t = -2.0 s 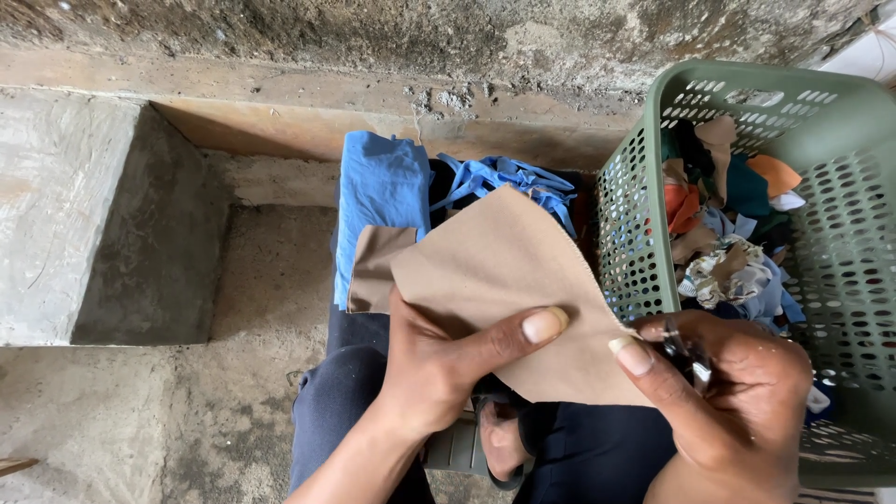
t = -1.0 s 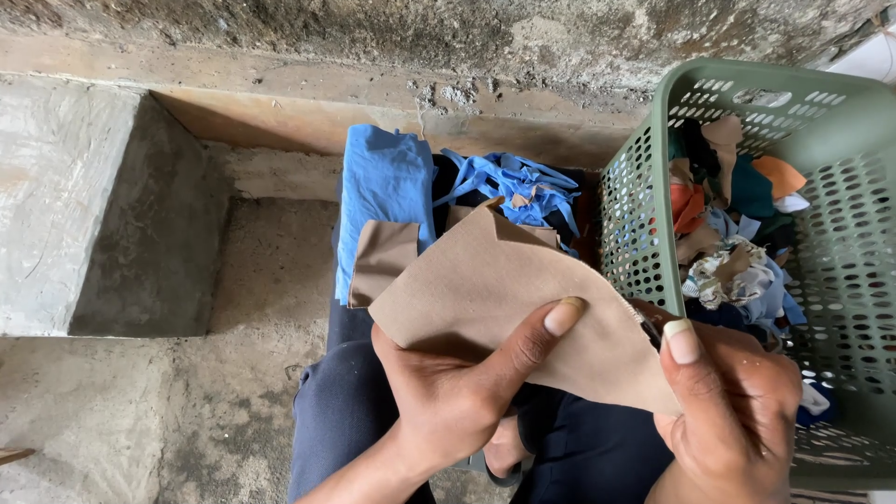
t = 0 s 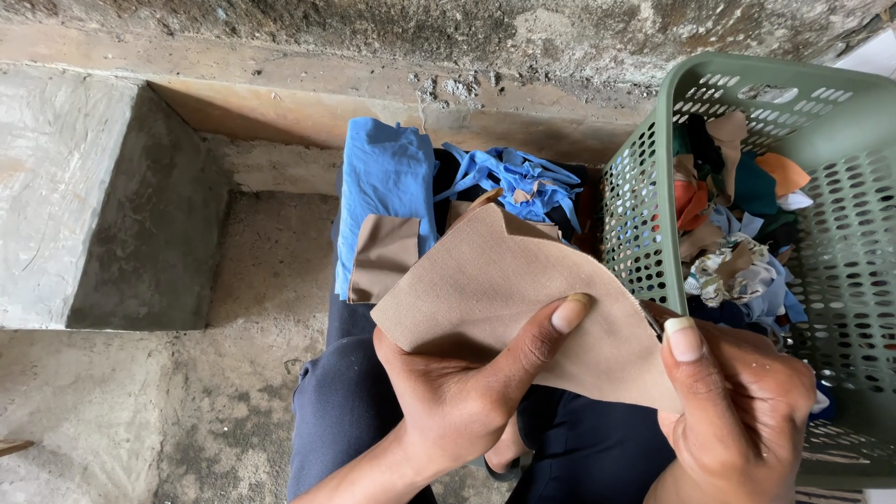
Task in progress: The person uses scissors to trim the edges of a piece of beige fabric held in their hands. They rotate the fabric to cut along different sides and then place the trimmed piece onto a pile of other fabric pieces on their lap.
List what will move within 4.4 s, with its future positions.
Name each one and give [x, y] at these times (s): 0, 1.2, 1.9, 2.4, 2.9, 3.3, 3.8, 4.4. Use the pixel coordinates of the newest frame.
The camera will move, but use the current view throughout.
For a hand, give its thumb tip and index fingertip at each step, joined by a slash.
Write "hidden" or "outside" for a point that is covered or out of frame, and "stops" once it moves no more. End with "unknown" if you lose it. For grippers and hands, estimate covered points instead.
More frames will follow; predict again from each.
beige fabric piece: [515, 298] [517, 297] [534, 293] [534, 287] [532, 282] [519, 279] [519, 312] [518, 313]
small metal thread snips: [655, 330] [652, 325] [690, 328] [710, 310] [701, 318] [713, 294] [651, 338] [651, 337]
left hand: [565, 300]/[540, 310] [565, 303]/[532, 311] [590, 310]/[546, 358] [578, 302]/[540, 309] [601, 335]/[544, 351] [585, 314]/[537, 310] [578, 344]/[493, 212] [582, 337]/[493, 212]
right hand: [681, 327]/[699, 415] [671, 321]/[704, 419] [632, 310]/[638, 308] [655, 291]/[663, 336] [648, 296]/[650, 329] [704, 322]/[668, 283] [679, 349]/[640, 311] [666, 343]/[663, 399]

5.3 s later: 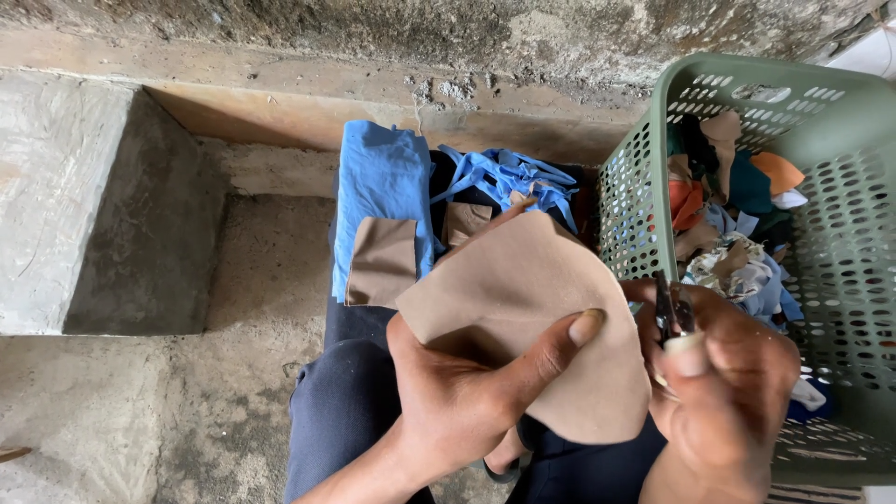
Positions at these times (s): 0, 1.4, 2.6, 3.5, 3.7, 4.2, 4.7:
beige fabric piece: [528, 311] [591, 248] [557, 278] [515, 274] [491, 272] [483, 282] [486, 284]
small metal thread snips: [673, 311] [692, 272] [709, 332] [716, 318] [694, 335] [639, 354] [633, 346]
left hand: [585, 325]/[542, 314] [524, 249]/[473, 181] [562, 289]/[567, 270] [589, 337]/[564, 262] [574, 339]/[542, 330] [569, 345]/[552, 314] [583, 345]/[577, 362]
right hand: [671, 334]/[651, 326] [660, 273]/[637, 263] [622, 341]/[659, 263] [662, 310]/[654, 286] [738, 344]/[661, 329] [671, 352]/[652, 411] [661, 351]/[642, 416]

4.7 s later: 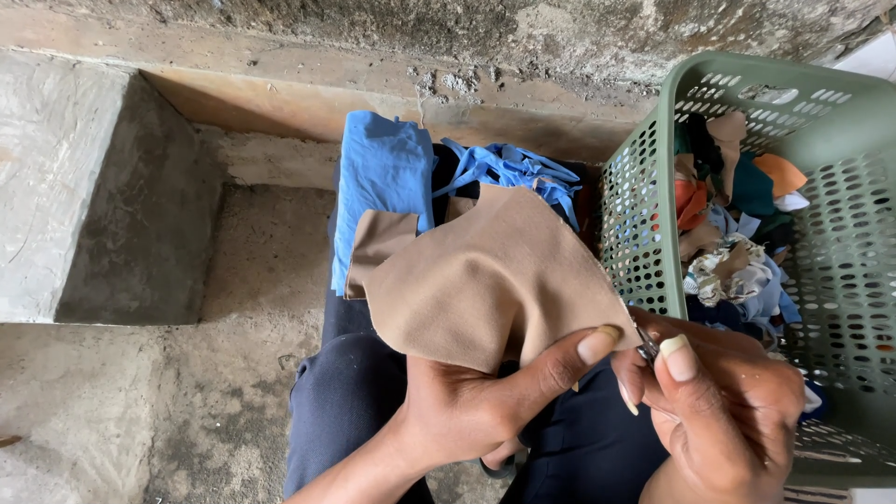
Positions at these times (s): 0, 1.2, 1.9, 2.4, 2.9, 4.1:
beige fabric piece: [498, 280] [549, 292] [520, 267] [492, 251] [500, 257] [478, 272]
small metal thread snips: [647, 346] [712, 357] [661, 356] [709, 359] [732, 362] [661, 365]
left hand: [598, 344]/[591, 361] [604, 329]/[558, 371] [592, 355]/[558, 346] [569, 315]/[539, 328] [589, 330]/[528, 358] [587, 335]/[582, 292]
right hand: [679, 351]/[654, 417] [641, 321]/[649, 313] [688, 353]/[622, 334] [626, 327]/[637, 333] [622, 335]/[660, 304] [685, 355]/[649, 328]

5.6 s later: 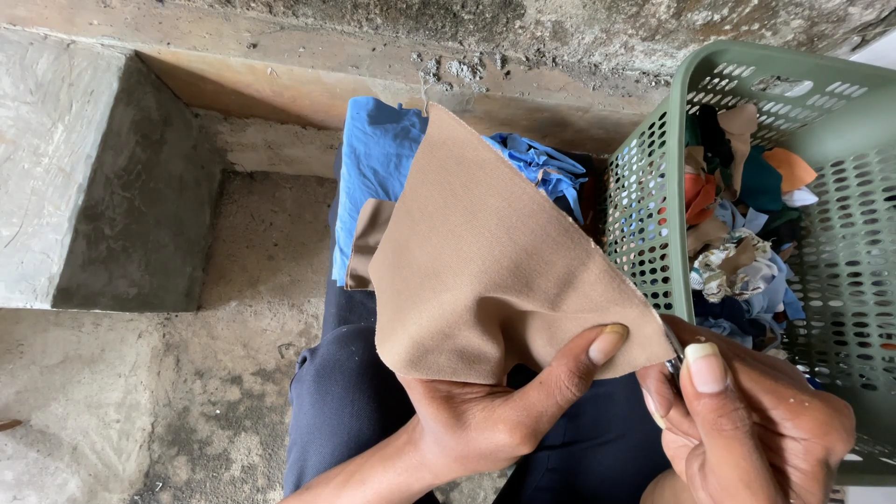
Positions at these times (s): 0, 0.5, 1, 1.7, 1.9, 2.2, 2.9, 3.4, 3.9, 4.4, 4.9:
beige fabric piece: [490, 270] [491, 271] [494, 271] [508, 274] [510, 273] [510, 274] [517, 276] [533, 270] [534, 263] [534, 269] [530, 274]
small metal thread snips: [675, 358] [674, 355] [677, 344] [685, 351] [685, 351] [685, 352] [687, 353] [733, 380] [714, 363] [676, 365] [673, 345]
left hand: [609, 343]/[610, 295] [608, 344]/[606, 294] [615, 343]/[621, 300] [622, 351]/[609, 303] [620, 354]/[607, 293] [622, 354]/[599, 294] [625, 359]/[597, 292] [621, 354]/[606, 303] [611, 326]/[589, 272] [610, 339]/[558, 266] [606, 340]/[535, 250]
right hand: [699, 347]/[661, 324] [700, 352]/[681, 328] [707, 350]/[676, 347] [709, 354]/[671, 338] [711, 354]/[673, 340] [712, 355]/[670, 340] [714, 357]/[683, 341] [663, 346]/[675, 332] [721, 372]/[686, 317] [701, 362]/[663, 321] [696, 356]/[655, 326]

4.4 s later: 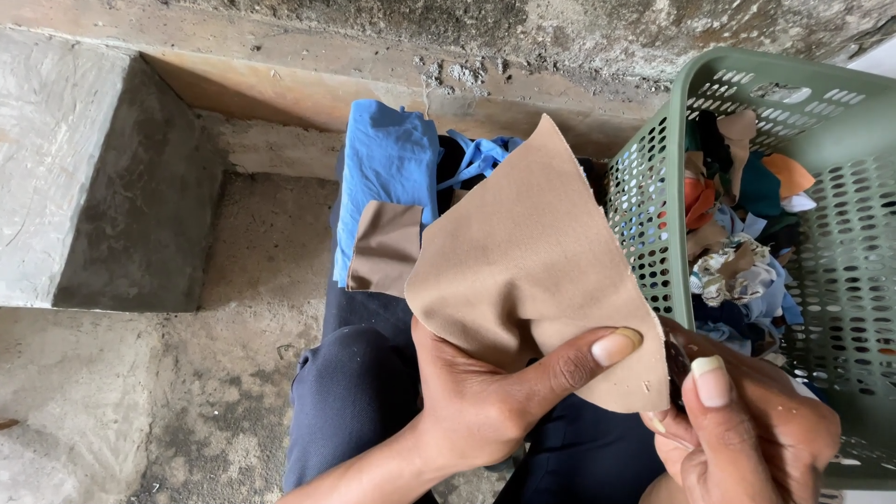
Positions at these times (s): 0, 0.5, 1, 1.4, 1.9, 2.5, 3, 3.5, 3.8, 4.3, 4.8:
small metal thread snips: [678, 367] [675, 346] stops
left hand: [614, 339]/[563, 267] [610, 341]/[539, 251] [610, 338]/[540, 248] [615, 340]/[555, 253] [619, 343]/[556, 250] [621, 346]/[557, 255] [624, 348]/[563, 267] [625, 345]/[566, 265] [623, 347]/[557, 257] [627, 350]/[554, 250] [630, 351]/[562, 255]
right hand: [702, 363]/[664, 323] [697, 357]/[656, 328] [697, 357]/[665, 329] [699, 354]/[670, 324] [699, 361]/[686, 352] [706, 362]/[682, 335] [702, 357]/[679, 337] [703, 359]/[669, 341] [705, 359]/[669, 357] [706, 360]/[685, 358] [705, 360]/[684, 412]

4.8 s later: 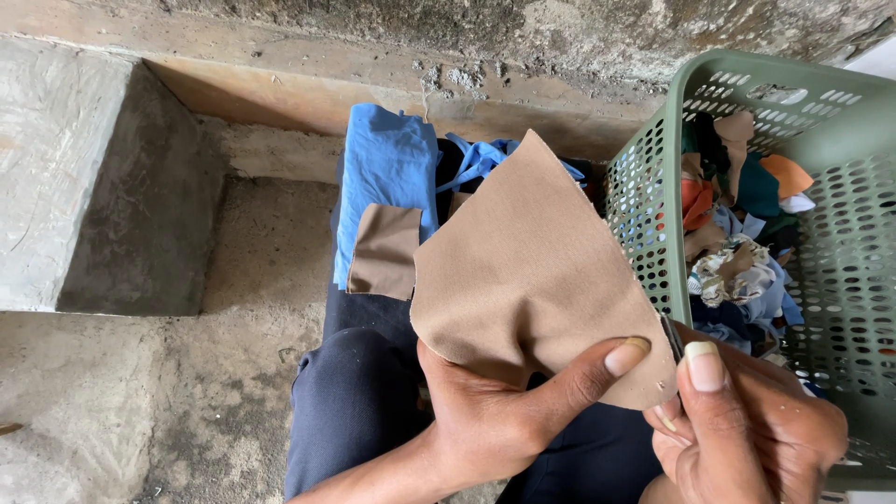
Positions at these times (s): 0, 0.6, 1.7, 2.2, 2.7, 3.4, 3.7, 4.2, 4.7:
beige fabric piece: [535, 280] [537, 281] [532, 270] [548, 250] [543, 243] [634, 292] [639, 279] [586, 269] [533, 263]
small metal thread snips: [672, 340] [674, 341] [704, 358] [735, 317] [683, 301] [804, 293] [798, 237] [786, 188] [737, 196]
left hand: [620, 350]/[553, 256] [624, 351]/[573, 280] [619, 346]/[573, 287] [634, 342]/[606, 314] [629, 320]/[610, 281] [628, 318]/[622, 330] [665, 295]/[659, 302] [602, 257]/[593, 244] [534, 261]/[509, 234]
right hand: [697, 359]/[678, 411] [693, 355]/[669, 385] [664, 348]/[662, 330] [679, 296]/[672, 305] [614, 346]/[643, 326] [728, 308]/[730, 288] [805, 266]/[751, 177] [772, 193]/[737, 183] [723, 195]/[693, 194]

